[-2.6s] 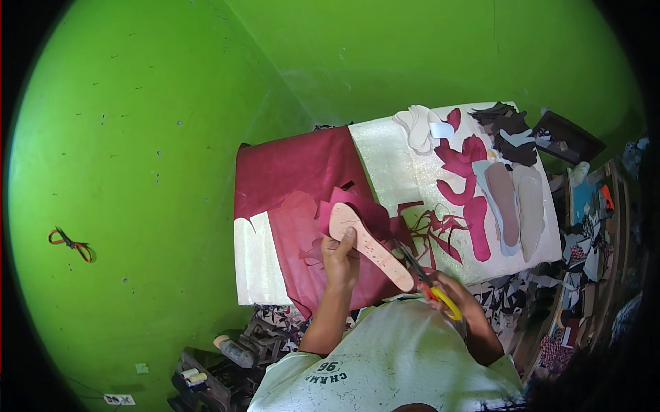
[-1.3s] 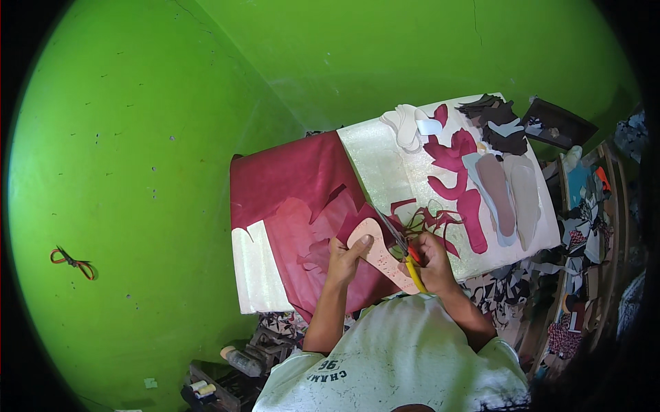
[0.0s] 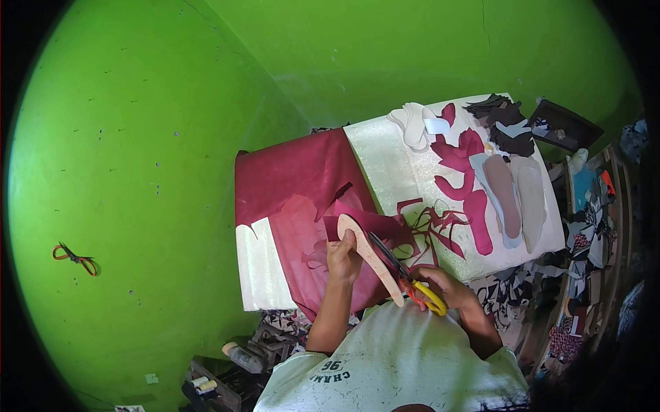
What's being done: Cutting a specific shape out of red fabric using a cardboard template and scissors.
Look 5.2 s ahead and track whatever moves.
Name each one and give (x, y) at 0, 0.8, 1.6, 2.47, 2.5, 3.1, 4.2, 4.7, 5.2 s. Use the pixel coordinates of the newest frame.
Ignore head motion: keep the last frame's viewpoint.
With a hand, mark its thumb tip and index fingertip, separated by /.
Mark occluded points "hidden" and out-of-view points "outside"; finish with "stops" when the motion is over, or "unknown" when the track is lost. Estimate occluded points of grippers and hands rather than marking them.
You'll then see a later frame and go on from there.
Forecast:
cardboard insole template: (369, 257) (385, 260) (396, 269) (398, 275) (399, 275) (400, 282) (401, 282) (400, 282) (385, 273)
yellow and orange handled scissors: (406, 280) (410, 272) (413, 266) stops
red fabric piece: (371, 225) (383, 222) (382, 220) (385, 224) (385, 224) (386, 230) (386, 231) (387, 231) (375, 222)
left hand: (349, 232)/(359, 229) (367, 235)/(367, 228) (379, 241)/(380, 237) (384, 245)/(388, 242) (385, 246)/(389, 243) (389, 251)/(392, 246) (393, 252)/(396, 249) (394, 252)/(396, 247) (381, 241)/(385, 230)
right hand: (417, 296)/(411, 291) (410, 300)/(403, 276) (407, 303)/(401, 281) (412, 287)/(402, 269) (412, 286)/(402, 268) (418, 287)/(403, 269) (419, 285)/(410, 257) (418, 286)/(415, 262) (420, 292)/(410, 266)

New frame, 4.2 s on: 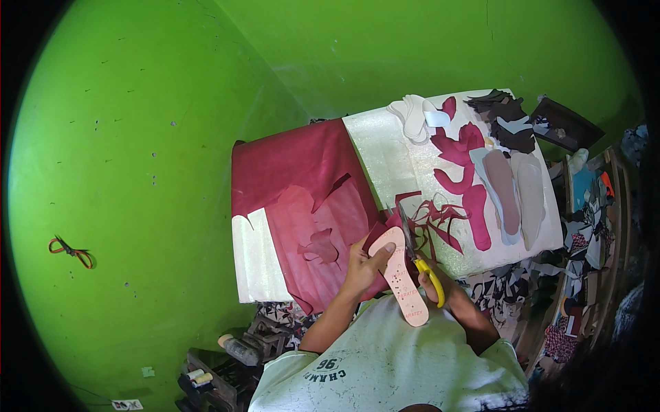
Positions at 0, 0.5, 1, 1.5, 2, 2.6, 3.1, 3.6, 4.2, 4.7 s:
cardboard insole template: (399, 276) (398, 276) (383, 266) (375, 267) (378, 269) (369, 272) (363, 272) (361, 271) (371, 265) (400, 210)
yellow and orange handled scissors: (415, 255) (416, 254) (414, 258) (411, 253) (410, 252) (410, 256) (410, 253) (429, 225) (424, 210) (447, 188)
red fabric piece: (385, 224) (385, 223) (374, 213) (374, 213) (375, 215) (375, 218) (378, 220) (384, 224) (401, 225) (426, 191)
left hand: (391, 245)/(394, 242) (392, 245)/(395, 240) (379, 233)/(383, 223) (380, 234)/(383, 227) (384, 234)/(387, 230) (385, 237)/(388, 232) (382, 245)/(388, 237) (384, 246)/(390, 236) (404, 243)/(395, 245) (379, 224)/(378, 215)
right hand: (417, 279)/(409, 250) (417, 281)/(413, 256) (418, 287)/(408, 260) (417, 282)/(406, 256) (412, 282)/(407, 258) (418, 266)/(405, 267) (424, 269)/(403, 264) (412, 256)/(415, 238) (411, 241)/(419, 229) (431, 209)/(439, 201)

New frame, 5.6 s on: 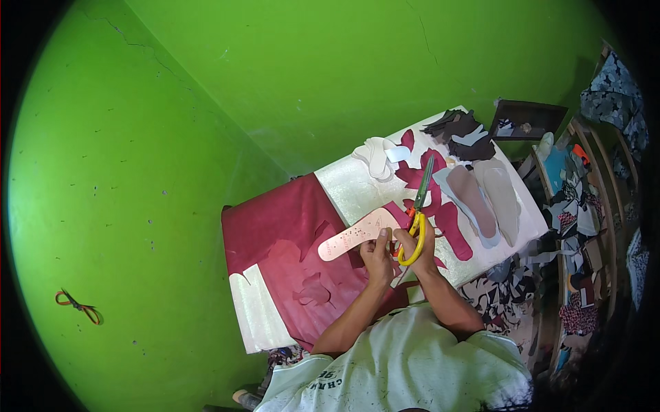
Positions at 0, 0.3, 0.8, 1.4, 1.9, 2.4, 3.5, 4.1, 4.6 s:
cardboard insole template: (357, 233) (350, 238) (323, 244) (312, 244) (322, 248) stops
yellow and orange handled scissors: (418, 211) (411, 216) (416, 227) (387, 268) stops
red fabric piece: (396, 213) (390, 218) (361, 222) (351, 218) (357, 218) (358, 218) (366, 224) stops
left hand: (383, 231)/(383, 228) (380, 233)/(378, 233) (350, 234)/(347, 232) (339, 235)/(335, 231) (350, 236)/(346, 235) (351, 237)/(347, 236) (358, 243)/(355, 238) stops
right hand: (400, 230)/(409, 226) (394, 236)/(403, 231) (400, 251)/(407, 242) (383, 287)/(382, 275) (382, 282)/(382, 275) (385, 283)/(385, 278) (391, 281)/(386, 285) (390, 285)/(380, 281) (387, 289)/(385, 276)

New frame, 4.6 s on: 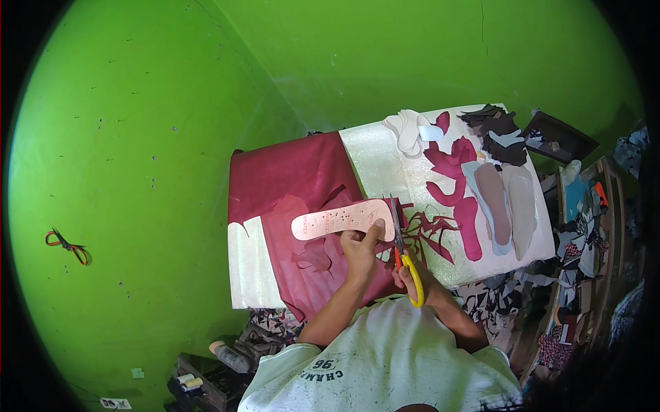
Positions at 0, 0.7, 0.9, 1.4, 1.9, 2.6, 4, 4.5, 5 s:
cardboard insole template: (342, 219) (348, 220) (351, 220) (349, 221) (349, 220) (355, 221) (367, 227) (350, 218) (349, 220)
yellow and orange handled scissors: (401, 251) (403, 251) (404, 250) (403, 249) (403, 248) (407, 247) (423, 230) (401, 258) (399, 256)
red fabric piece: (393, 206) (402, 218) (404, 219) (394, 229) (395, 232) (387, 263) (392, 272) (380, 264) (380, 267)
left hand: (379, 224)/(375, 216) (386, 226)/(383, 222) (387, 228)/(384, 225) (384, 230)/(381, 220) (384, 232)/(381, 220) (389, 237)/(387, 226) (396, 238)/(392, 232) (375, 229)/(372, 222) (378, 232)/(374, 225)
right hand: (395, 274)/(395, 258) (401, 264)/(401, 267) (399, 268)/(402, 266) (408, 271)/(397, 265) (401, 272)/(399, 263) (411, 264)/(402, 263) (406, 249)/(418, 241) (400, 279)/(392, 267) (402, 276)/(391, 266)

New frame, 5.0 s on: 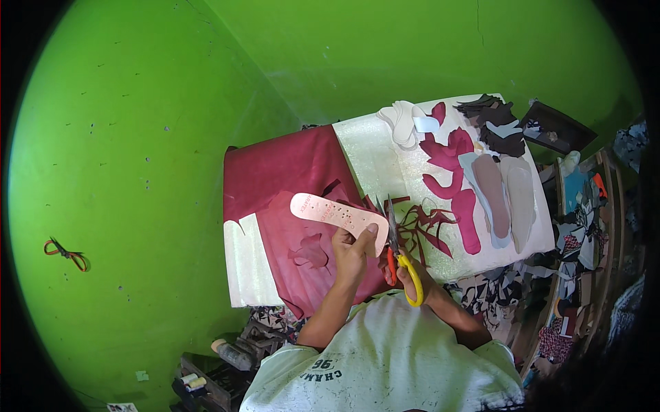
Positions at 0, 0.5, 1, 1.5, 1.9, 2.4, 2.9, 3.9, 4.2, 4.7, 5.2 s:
cardboard insole template: (343, 216) (347, 215) (342, 216) (343, 215) (344, 214) (345, 214) (345, 215) (328, 222) (318, 222) (322, 213) (346, 229)
yellow and orange handled scissors: (396, 252) (398, 255) (396, 255) (397, 256) (397, 255) (396, 257) (396, 260) (402, 242) (395, 260) (393, 234) (401, 265)
red fabric piece: (376, 264) (377, 263) (375, 263) (374, 264) (373, 264) (372, 265) (372, 266) (380, 233) (376, 231) (368, 229) (361, 226)
left hand: (374, 228)/(369, 221) (376, 230)/(372, 223) (371, 233)/(368, 225) (370, 232)/(366, 223) (371, 233)/(366, 224) (370, 235)/(367, 227) (371, 237)/(369, 229) (361, 234)/(358, 226) (351, 235)/(348, 226) (349, 233)/(347, 224) (366, 254)/(363, 240)
right hand: (399, 273)/(388, 262) (398, 277)/(389, 267) (397, 281)/(394, 263) (400, 278)/(390, 262) (402, 279)/(389, 264) (396, 280)/(391, 269) (401, 283)/(391, 276) (397, 262)/(405, 255) (401, 277)/(413, 268) (390, 258)/(396, 249) (386, 285)/(403, 278)

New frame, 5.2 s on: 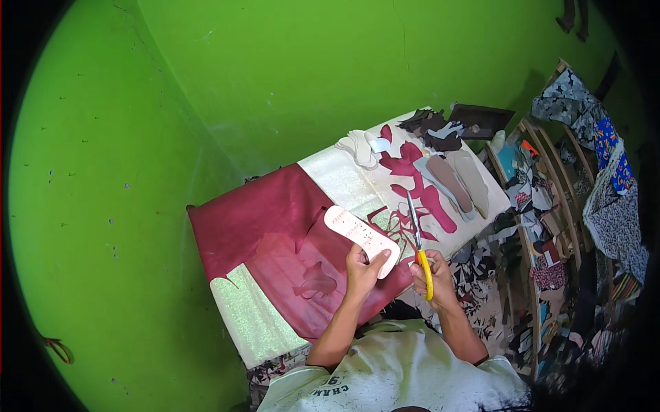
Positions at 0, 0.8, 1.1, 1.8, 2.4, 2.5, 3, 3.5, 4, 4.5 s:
cardboard insole template: (363, 236) (341, 258) (362, 253) (374, 226) (423, 218) (433, 215) (455, 217) (446, 217) (447, 214) (444, 212)
yellow and orange handled scissors: (419, 247) (381, 250) (398, 251) (428, 262) (460, 224) (464, 219) (479, 202) (465, 202) (465, 198) (461, 196)
red fabric piece: (375, 229) hidden hidden (374, 208) hidden hidden hidden hidden hidden hidden
left hand: (388, 250)/(381, 240) (361, 269)/(350, 255) (372, 259)/(367, 249) (383, 233)/(376, 216) (430, 229)/(422, 214) (438, 226)/(433, 214) (459, 223)/(453, 216) (452, 226)/(444, 211) (456, 220)/(442, 201) (451, 220)/(443, 202)
right hand: (414, 267)/(423, 257) (372, 276)/(381, 263) (388, 276)/(398, 262) (428, 280)/(431, 269) (460, 235)/(455, 232) (463, 231)/(460, 229) (470, 218)/(479, 209) (458, 218)/(468, 209) (461, 217)/(466, 207) (456, 213)/(463, 202)

